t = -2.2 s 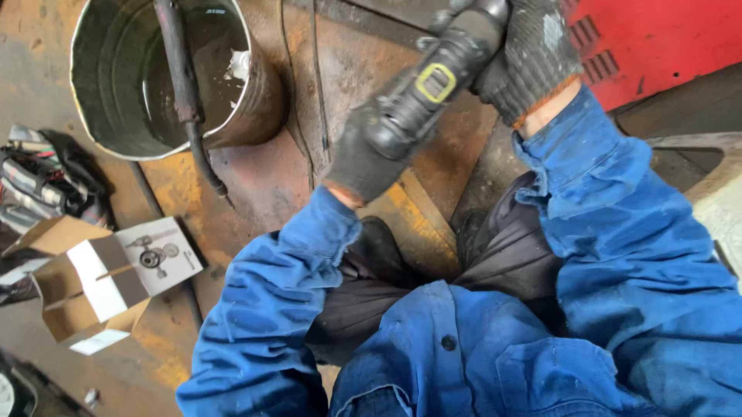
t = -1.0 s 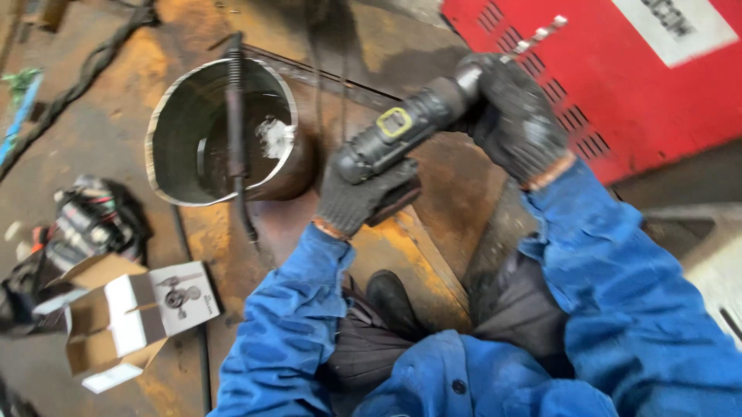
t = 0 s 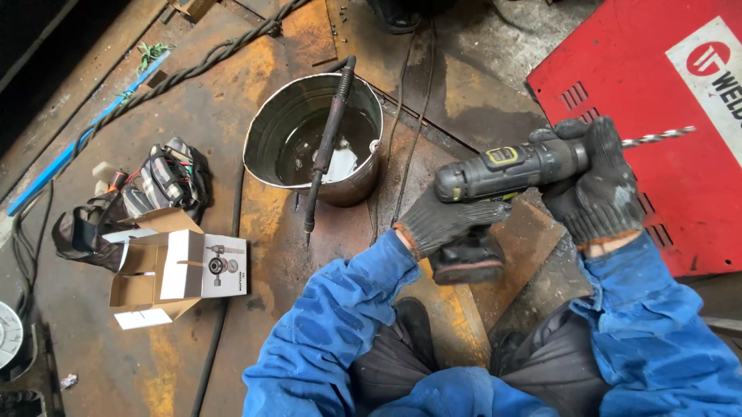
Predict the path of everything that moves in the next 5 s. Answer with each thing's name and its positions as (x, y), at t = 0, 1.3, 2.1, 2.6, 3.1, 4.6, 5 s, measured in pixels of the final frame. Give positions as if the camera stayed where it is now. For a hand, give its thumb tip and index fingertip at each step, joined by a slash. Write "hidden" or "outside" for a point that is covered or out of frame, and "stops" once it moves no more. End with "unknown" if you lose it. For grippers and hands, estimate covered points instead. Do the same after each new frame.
black cordless drill with bit: (506, 167) (529, 197) (545, 198) (538, 190) (544, 197) (519, 206) (515, 207)
left hand: (499, 216)/(501, 194) (497, 231)/(501, 190) (500, 237)/(499, 206) (499, 222)/(495, 201) (500, 228)/(501, 190) (489, 230)/(499, 191) (487, 235)/(500, 195)
right hand: (614, 123)/(572, 130) (614, 124)/(581, 149) (612, 139)/(598, 157) unknown

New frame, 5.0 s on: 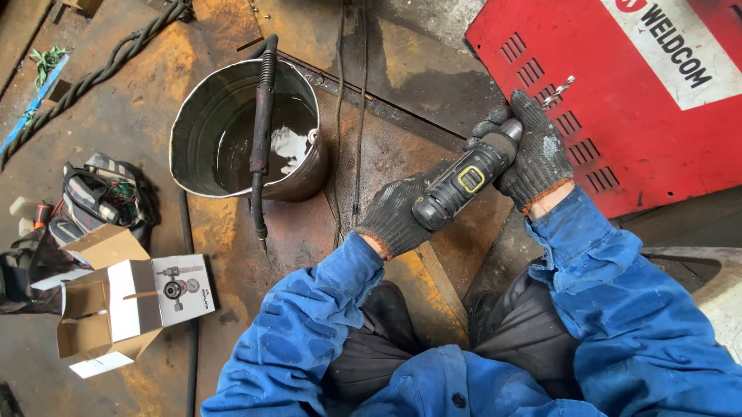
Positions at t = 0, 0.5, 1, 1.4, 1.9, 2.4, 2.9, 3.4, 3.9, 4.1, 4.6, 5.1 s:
black cordless drill with bit: (470, 180) (470, 179) (471, 179) (470, 178) (471, 178) (452, 161) (435, 156) (446, 160) (453, 158) (454, 157) (454, 160) (459, 166)
left hand: (446, 214)/(452, 170) (449, 210)/(452, 166) (449, 210)/(452, 165) (450, 210)/(452, 165) (449, 208)/(454, 163) (459, 213)/(450, 179) (447, 202)/(450, 174) (454, 208)/(449, 184) (459, 205)/(455, 177) (461, 205)/(458, 178) (463, 206)/(458, 175) (467, 210)/(455, 164)
right hand: (519, 94)/(504, 111) (521, 92)/(509, 105) (523, 92)/(508, 107) (522, 91)/(506, 108) (521, 92)/(507, 107) (548, 80)/(508, 85) (534, 101)/(497, 75) (521, 90)/(494, 95) (521, 87)/(499, 98) stops

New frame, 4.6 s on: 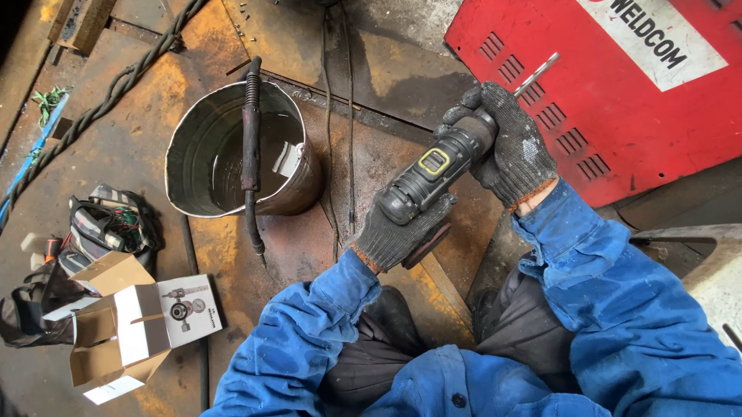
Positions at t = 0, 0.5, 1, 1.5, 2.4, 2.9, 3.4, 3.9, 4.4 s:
black cordless drill with bit: (435, 163) (440, 169) (443, 170) (461, 166) (464, 162) stops
left hand: (449, 208)/(442, 178) (451, 211)/(437, 168) (452, 212)/(438, 166) (462, 215)/(450, 170) (465, 214)/(454, 173) (465, 215)/(457, 181) (465, 215)/(454, 172) (466, 214)/(451, 167) (467, 214)/(456, 176)
right hand: (489, 90)/(472, 100) (489, 92)/(476, 100) (489, 93)/(476, 105) (499, 91)/(485, 106) stops

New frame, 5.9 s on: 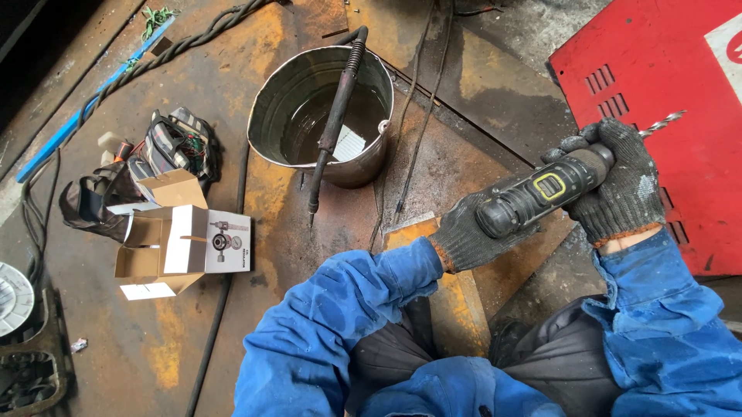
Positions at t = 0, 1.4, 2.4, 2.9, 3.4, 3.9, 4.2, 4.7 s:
left hand: (535, 236)/(531, 182) (525, 246)/(539, 225) (536, 242)/(532, 213) (537, 243)/(534, 214) (536, 246)/(534, 214) (534, 250)/(532, 217) stops
right hand: (608, 123)/(593, 133) (618, 126)/(607, 133) (625, 122)/(609, 135) (622, 126)/(608, 137) (617, 131)/(599, 139) (615, 131)/(600, 139) (614, 131)/(598, 142) (608, 133)/(592, 143)

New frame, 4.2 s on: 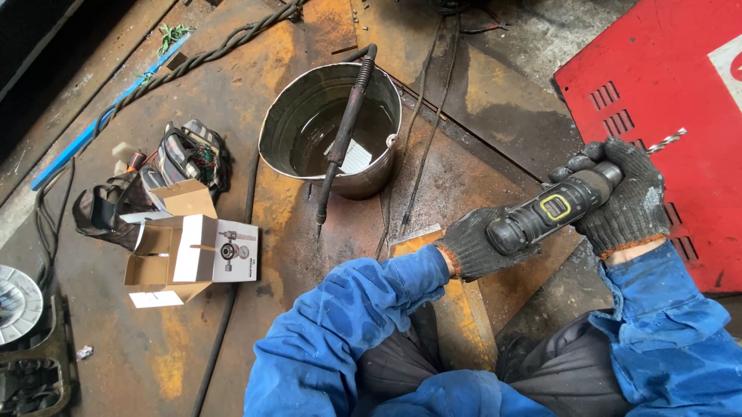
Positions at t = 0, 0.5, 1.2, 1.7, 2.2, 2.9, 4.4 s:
left hand: (535, 259)/(533, 223) (533, 258)/(529, 225) (533, 259)/(529, 225) (533, 257)/(526, 226) (536, 248)/(533, 207) (532, 252)/(535, 225) (535, 259)/(531, 236)

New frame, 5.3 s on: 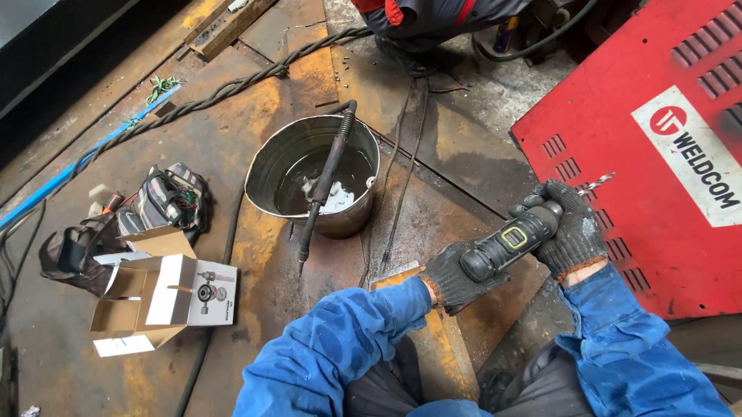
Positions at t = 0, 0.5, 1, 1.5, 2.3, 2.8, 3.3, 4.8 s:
black cordless drill with bit: (514, 239) (511, 240) (502, 242) (500, 243) stops
left hand: (507, 281)/(507, 249) (503, 283)/(499, 255) (498, 284)/(494, 259) (495, 286)/(490, 260) (493, 285)/(486, 262) stops
right hand: (553, 183)/(543, 192) (549, 185)/(539, 194) (543, 187)/(533, 193) (541, 187)/(532, 191) (539, 187)/(531, 191) (538, 186)/(530, 191) (539, 187)/(530, 191) (537, 192)/(525, 201)

